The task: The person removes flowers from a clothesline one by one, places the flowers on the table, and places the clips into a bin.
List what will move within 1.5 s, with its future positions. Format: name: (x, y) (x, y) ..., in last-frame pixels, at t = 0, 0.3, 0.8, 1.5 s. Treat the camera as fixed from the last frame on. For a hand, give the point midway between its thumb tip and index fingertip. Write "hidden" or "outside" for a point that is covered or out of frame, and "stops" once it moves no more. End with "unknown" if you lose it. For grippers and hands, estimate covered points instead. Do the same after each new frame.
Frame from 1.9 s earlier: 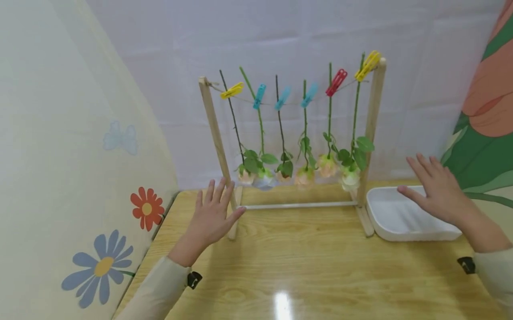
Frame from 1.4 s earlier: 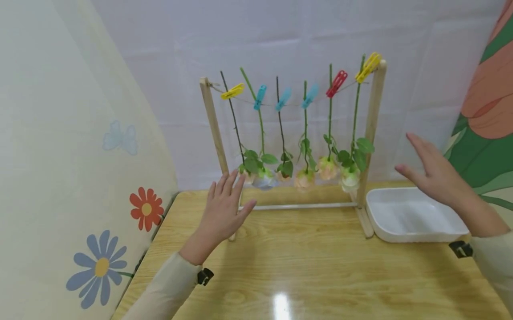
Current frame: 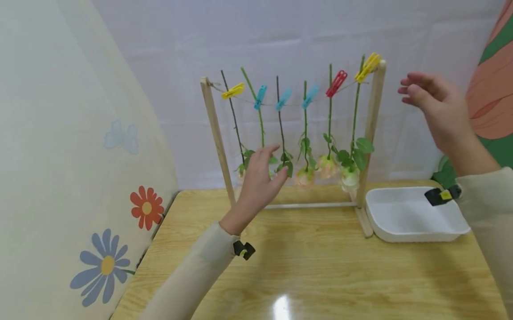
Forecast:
left hand: (267, 156) (276, 151) (295, 140) (325, 124)
right hand: (387, 85) (385, 75) (380, 60) (363, 58)

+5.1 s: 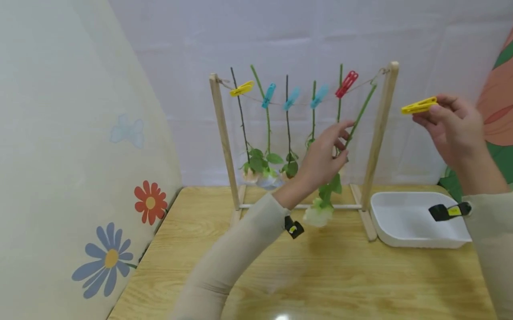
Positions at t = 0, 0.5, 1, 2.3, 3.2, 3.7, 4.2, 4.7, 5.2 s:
white rose with green stem: (331, 181) (302, 188) (297, 199) (255, 212) (254, 214) (262, 216) (268, 219) (274, 220) (275, 219)
yellow clothespin: (419, 106) (417, 139) (420, 154) (425, 179) (426, 191) (424, 198) (423, 201) stops
left hand: (332, 136) (318, 156) (311, 173) (311, 203) (312, 212) (316, 214) (314, 219) (315, 222) (315, 223)
right hand: (408, 106) (405, 138) (407, 154) (413, 177) (415, 190) (412, 195) (411, 199) stops

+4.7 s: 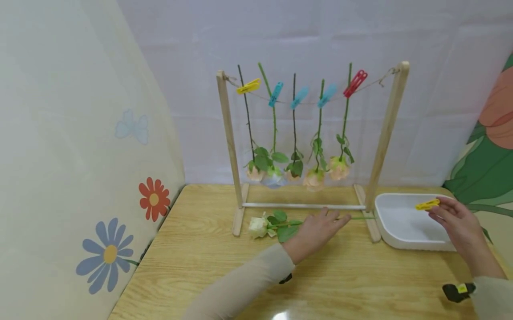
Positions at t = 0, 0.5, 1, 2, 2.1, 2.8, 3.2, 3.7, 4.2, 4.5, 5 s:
yellow clothespin: (428, 204) (427, 204) (428, 205) (395, 226) stops
left hand: (319, 221) (319, 222) (317, 222) (314, 218) (315, 217) (318, 200) (318, 187) (318, 175) (316, 155) (319, 144) (325, 126)
right hand: (415, 202) (414, 202) (414, 201) (412, 190) (411, 187) (402, 168) (400, 152) (396, 133) (387, 115) (380, 104) (368, 86)

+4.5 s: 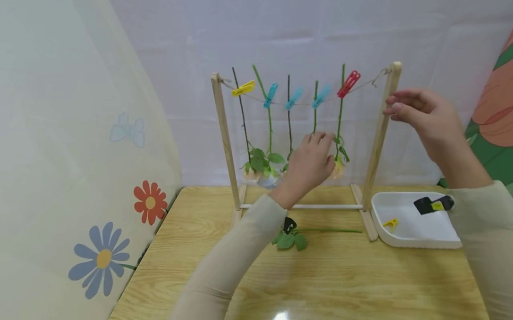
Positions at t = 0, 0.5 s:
left hand: (315, 144) (320, 126)
right hand: (373, 104) (361, 86)

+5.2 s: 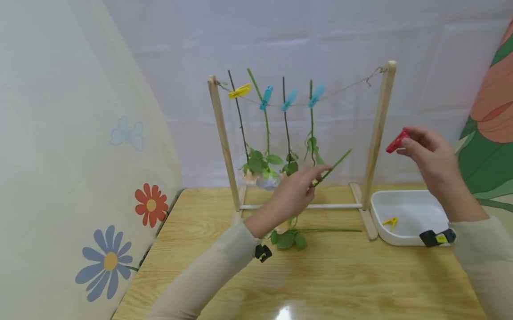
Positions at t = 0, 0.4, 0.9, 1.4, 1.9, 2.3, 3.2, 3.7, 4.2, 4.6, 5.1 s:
peach rose with green stem: (302, 197) (294, 208) (287, 224) (282, 230) (280, 232) (281, 234) (282, 235) (282, 235) (287, 245) stops
red clothespin: (398, 140) (408, 150) (418, 161) (421, 173) (421, 184) (424, 194) (423, 207) (420, 212) (403, 218) stops
left hand: (305, 176) (303, 189) (299, 208) (298, 221) (298, 228) (299, 231) (299, 233) (299, 233) (300, 231) (298, 218) (293, 199)
right hand: (382, 136) (392, 144) (403, 155) (408, 166) (405, 178) (405, 185) (404, 201) (402, 205) (394, 198) (386, 185) (376, 170)

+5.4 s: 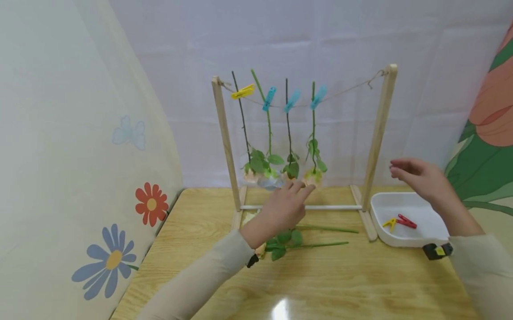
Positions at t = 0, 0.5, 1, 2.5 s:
left hand: (292, 194) (288, 175) (288, 155) (292, 123)
right hand: (371, 166) (363, 151) (349, 134) (325, 95)

